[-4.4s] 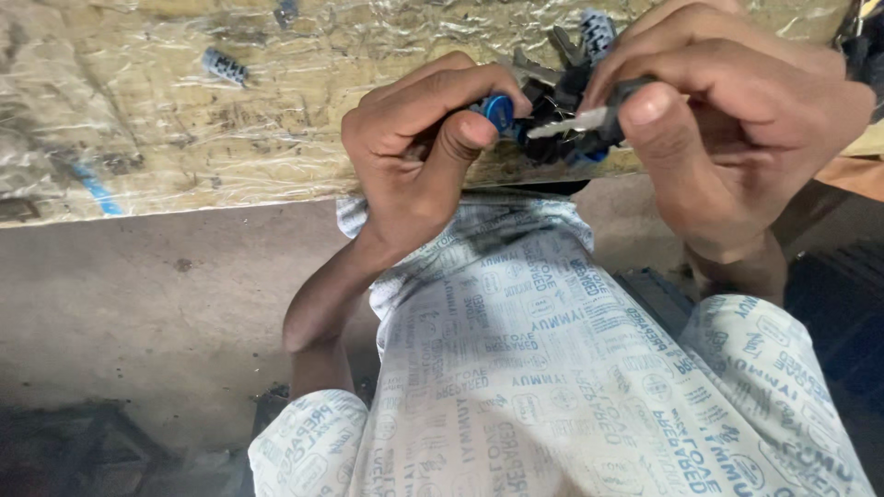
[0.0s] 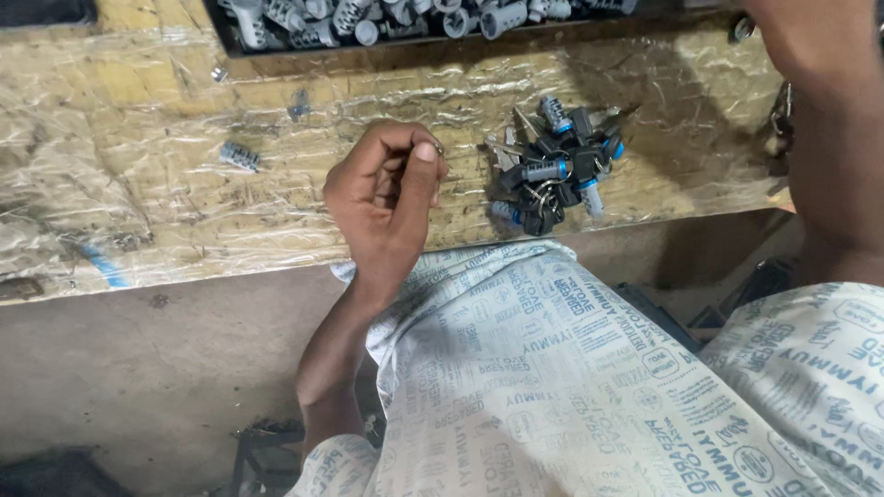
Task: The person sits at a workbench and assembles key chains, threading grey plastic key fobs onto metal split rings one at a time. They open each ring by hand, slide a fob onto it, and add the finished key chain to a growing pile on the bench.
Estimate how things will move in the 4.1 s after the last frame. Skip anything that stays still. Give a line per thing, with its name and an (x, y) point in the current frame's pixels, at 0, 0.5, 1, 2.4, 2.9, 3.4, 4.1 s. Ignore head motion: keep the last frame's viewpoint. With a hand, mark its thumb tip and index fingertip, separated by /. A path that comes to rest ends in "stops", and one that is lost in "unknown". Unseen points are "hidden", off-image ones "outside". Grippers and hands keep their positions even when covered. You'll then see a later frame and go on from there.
tiny metal lock part: (438, 146) hidden hidden (567, 185) hidden hidden (537, 219)
left hand: (426, 146)/(432, 149) (421, 142)/(427, 143) (424, 136)/(431, 133) (544, 190)/(541, 188) (470, 151)/(461, 158) (446, 145)/(454, 154) (518, 215)/(534, 219)

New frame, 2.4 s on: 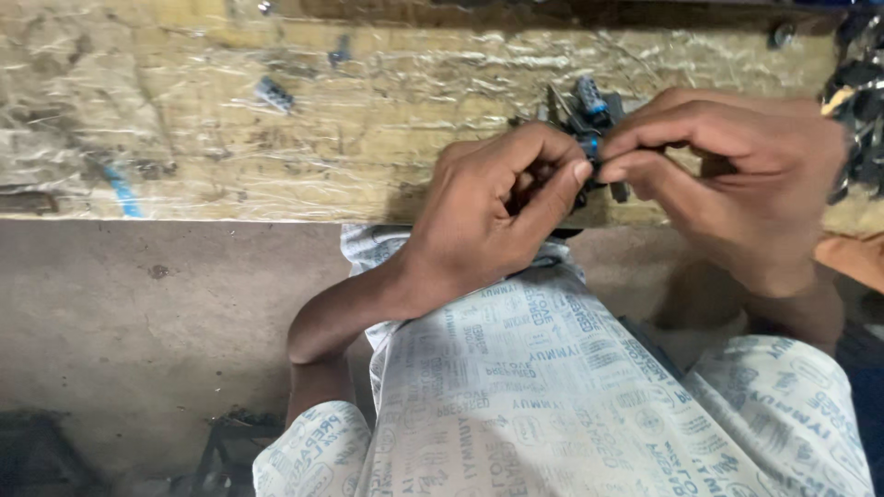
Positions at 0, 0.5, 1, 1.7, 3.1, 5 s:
tiny metal lock part: (594, 168) hidden hidden (559, 201) (506, 146) hidden
left hand: (570, 172)/(567, 171) (497, 134)/(487, 139) (475, 122)/(482, 132) (541, 195)/(555, 203) (499, 139)/(511, 160) (554, 230)/(524, 193)

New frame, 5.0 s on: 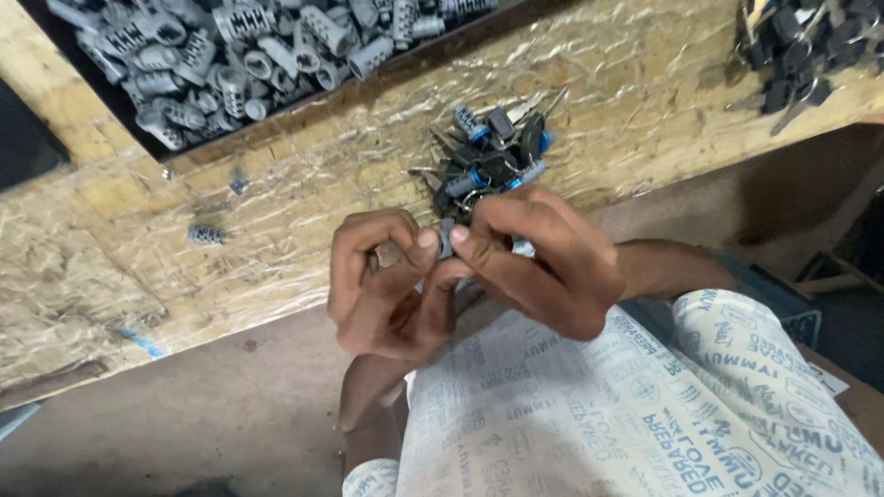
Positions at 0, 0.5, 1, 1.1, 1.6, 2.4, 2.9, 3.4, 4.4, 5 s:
grey lock cylinder: (446, 240) (405, 194) (436, 196) (474, 225) (513, 303) (335, 238) (304, 223) (340, 205) (371, 192) (414, 203)
blue lock cap: hidden hidden hidden (557, 115) (511, 291) (335, 235) (305, 220) (341, 202) (369, 191) (423, 202)
black-headed keys on a ring: hidden hidden hidden hidden hidden hidden hidden (528, 120) (467, 166) (486, 178)
left hand: (478, 261)/(434, 239) (384, 189)/(391, 183) (427, 192)/(424, 182) (463, 213)/(460, 202) (509, 294)/(499, 270) (330, 247)/(349, 224) (298, 233)/(331, 212) (335, 213)/(347, 192) (372, 200)/(381, 184) (434, 224)/(426, 180)
right hand: (464, 244)/(485, 221) outside (609, 108)/(614, 93) (558, 160)/(565, 146) (519, 327)/(518, 281) (547, 187)/(538, 182) (574, 126)/(578, 122) (558, 98)/(556, 80) (489, 162)/(471, 161) (524, 174)/(482, 171)

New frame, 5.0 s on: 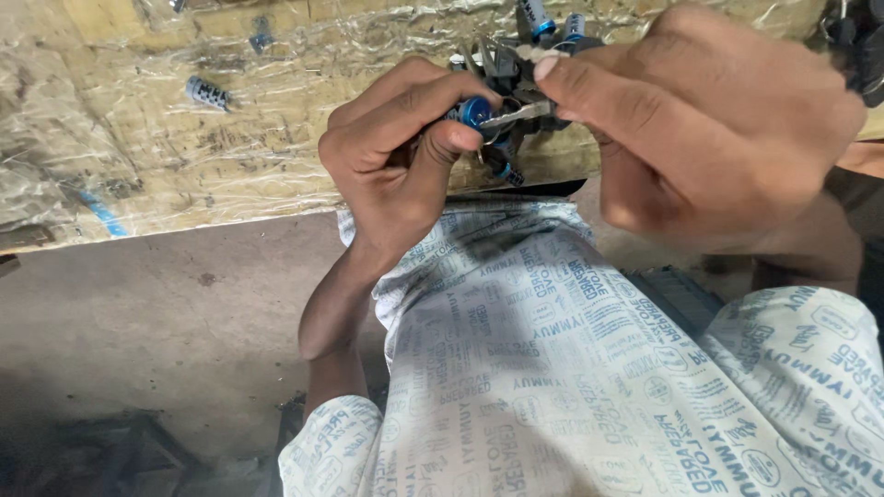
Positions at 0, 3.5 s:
grey lock cylinder: (463, 113) (485, 86)
black-headed keys on a ring: (550, 99) (532, 87)
left hand: (483, 137)/(482, 89) (413, 86)/(428, 89)
right hand: (601, 97)/(565, 74) outside

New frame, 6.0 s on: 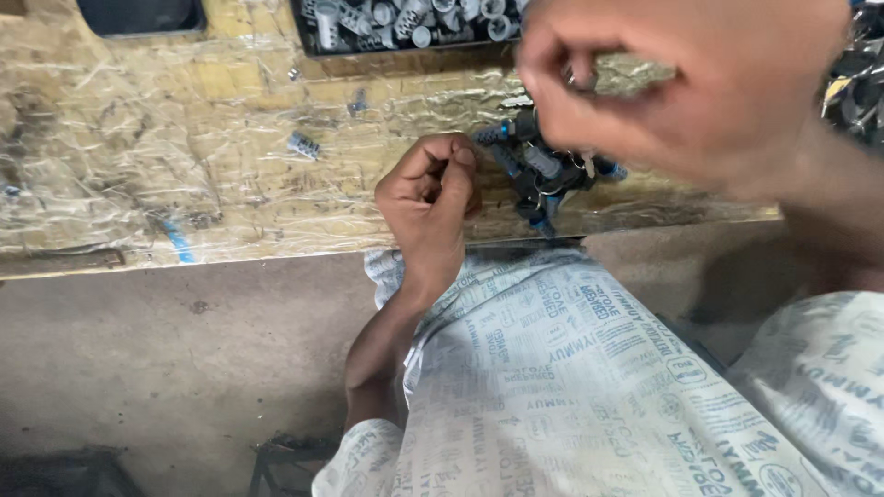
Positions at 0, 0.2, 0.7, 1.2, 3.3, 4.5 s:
tiny metal lock part: hidden (533, 181) (558, 206) (544, 204) hidden hidden
grey lock cylinder: hidden hidden hidden hidden (638, 93) (571, 221)
left hand: (466, 153)/(474, 156) (514, 180)/(524, 184) (540, 203)/(554, 209) (528, 203)/(538, 204) (515, 181)/(524, 195) (555, 214)/(550, 215)

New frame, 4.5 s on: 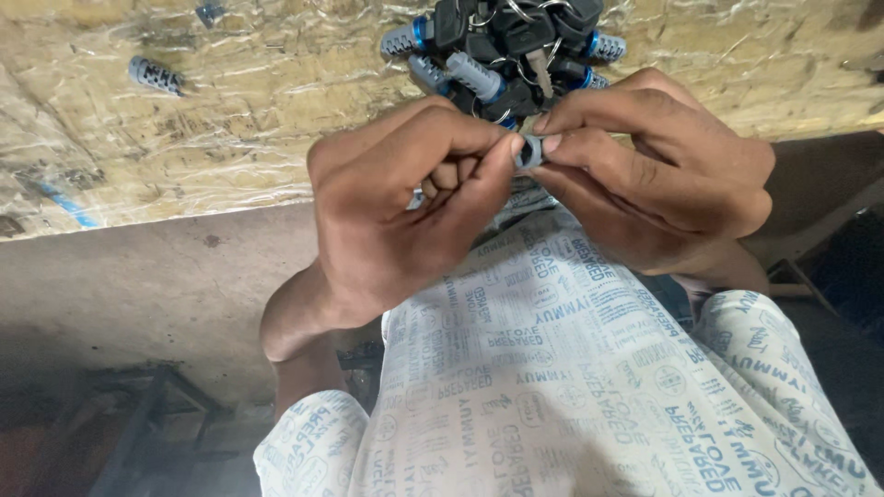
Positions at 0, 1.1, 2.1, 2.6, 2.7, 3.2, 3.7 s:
grey lock cylinder: (472, 75) (472, 75) (472, 75) (472, 75) (472, 75) (472, 75) (590, 74)
black-headed keys on a ring: (526, 69) (526, 69) (526, 69) (526, 69) (526, 69) (526, 69) (749, 5)
grey lock cylinder: (528, 152) (359, 89) (431, 140) (504, 238) (502, 251) (345, 147) (387, 81)
blue lock cap: hidden hidden hidden (509, 231) (493, 222) (353, 142) (402, 76)
left hand: (507, 143)/(498, 145) (347, 93)/(332, 89) (431, 134)/(420, 119) (515, 235)/(503, 207) (512, 231)/(513, 201) (356, 140)/(369, 118) (407, 86)/(412, 45)
right hand: (506, 158)/(534, 129) outside unknown

